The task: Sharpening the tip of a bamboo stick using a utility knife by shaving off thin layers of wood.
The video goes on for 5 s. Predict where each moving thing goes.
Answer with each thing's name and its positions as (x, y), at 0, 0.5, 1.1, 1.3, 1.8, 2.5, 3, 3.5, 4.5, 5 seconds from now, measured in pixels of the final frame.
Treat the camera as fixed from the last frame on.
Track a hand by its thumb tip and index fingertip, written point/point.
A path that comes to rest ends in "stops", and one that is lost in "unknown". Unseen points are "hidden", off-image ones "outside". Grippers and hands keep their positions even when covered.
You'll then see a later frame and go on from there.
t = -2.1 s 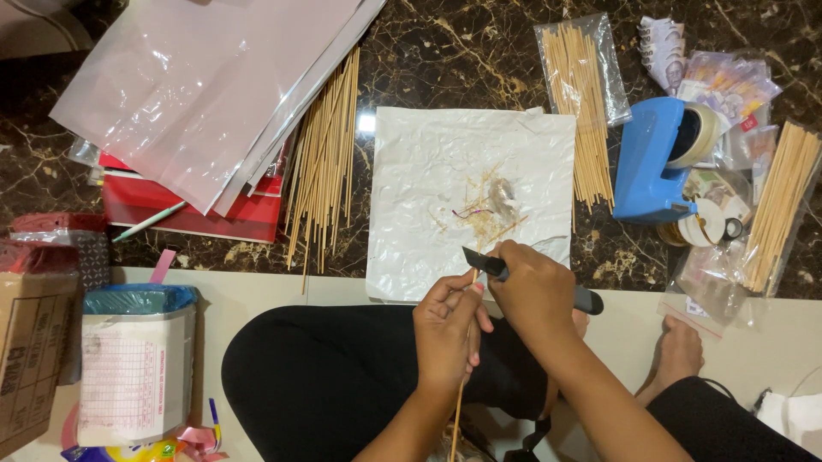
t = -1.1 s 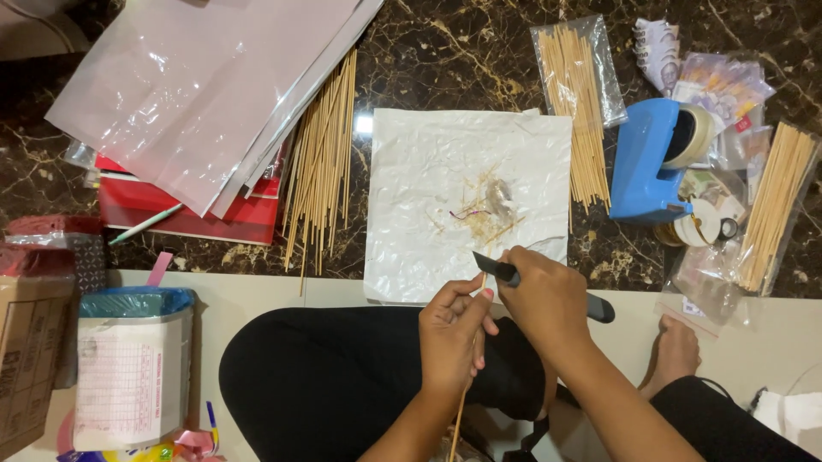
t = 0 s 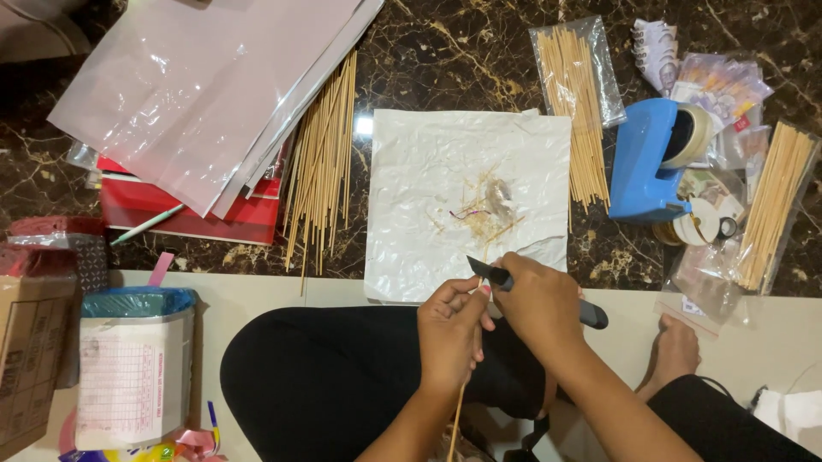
black utility knife: (539, 291) (538, 286) (548, 262) (549, 275) (545, 289) (545, 291) (545, 294) (544, 289) (543, 289) (547, 275)
right hand: (504, 289)/(505, 275) (499, 278)/(505, 269) (513, 241)/(520, 243) (508, 255)/(519, 261) (507, 283)/(514, 274) (507, 287)/(509, 273) (504, 287)/(511, 277) (505, 284)/(511, 272) (506, 279)/(509, 267) (508, 256)/(519, 260)

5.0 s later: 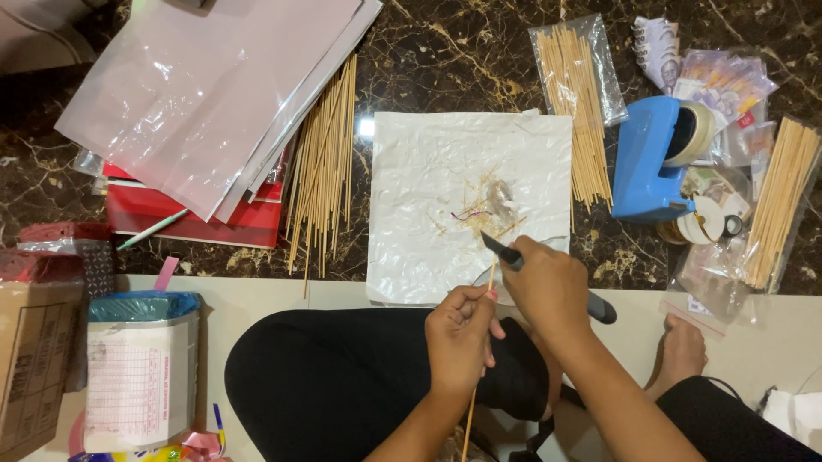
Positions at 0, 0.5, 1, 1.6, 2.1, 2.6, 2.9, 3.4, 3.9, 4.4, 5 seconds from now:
thin bamboo stick: (478, 367) (475, 378) (474, 371) (470, 367) (465, 371) (467, 370) (470, 370) (473, 371) (469, 369) (472, 364) (491, 338)
black utility knife: (550, 278) (548, 293) (541, 282) (527, 278) (531, 296) (530, 284) (536, 283) (535, 286) (529, 286) (534, 276) (584, 263)
left hand: (489, 296)/(497, 296) (488, 296)/(494, 295) (487, 295)/(488, 293) (482, 291)/(483, 288) (473, 288)/(481, 286) (476, 290)/(484, 288) (480, 293)/(489, 293) (481, 292)/(492, 296) (478, 288)/(487, 289) (486, 290)/(493, 290) (519, 327)/(521, 317)
right hand: (510, 260)/(521, 264) (511, 285)/(517, 276) (505, 270)/(514, 270) (491, 257)/(502, 269) (491, 279)/(509, 289) (495, 266)/(509, 280) (498, 260)/(511, 278) (498, 264)/(511, 280) (492, 266)/(506, 282) (508, 234)/(495, 258) (572, 220)/(566, 225)

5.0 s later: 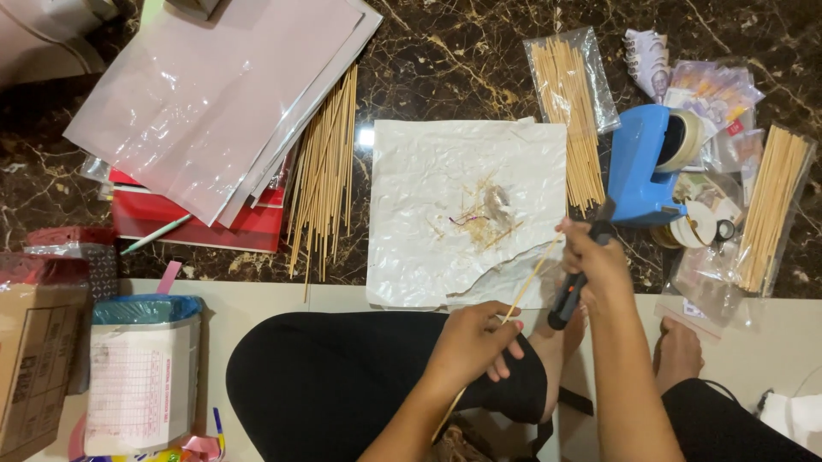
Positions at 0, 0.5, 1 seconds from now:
thin bamboo stick: (491, 340) (491, 322) (545, 369)
black utility knife: (582, 267) (597, 265) (686, 287)
left hand: (517, 328)/(520, 319) (494, 318)/(510, 325) (532, 382)/(560, 393)
right hand: (569, 225)/(563, 230) (598, 224)/(586, 225) (672, 263)/(645, 258)

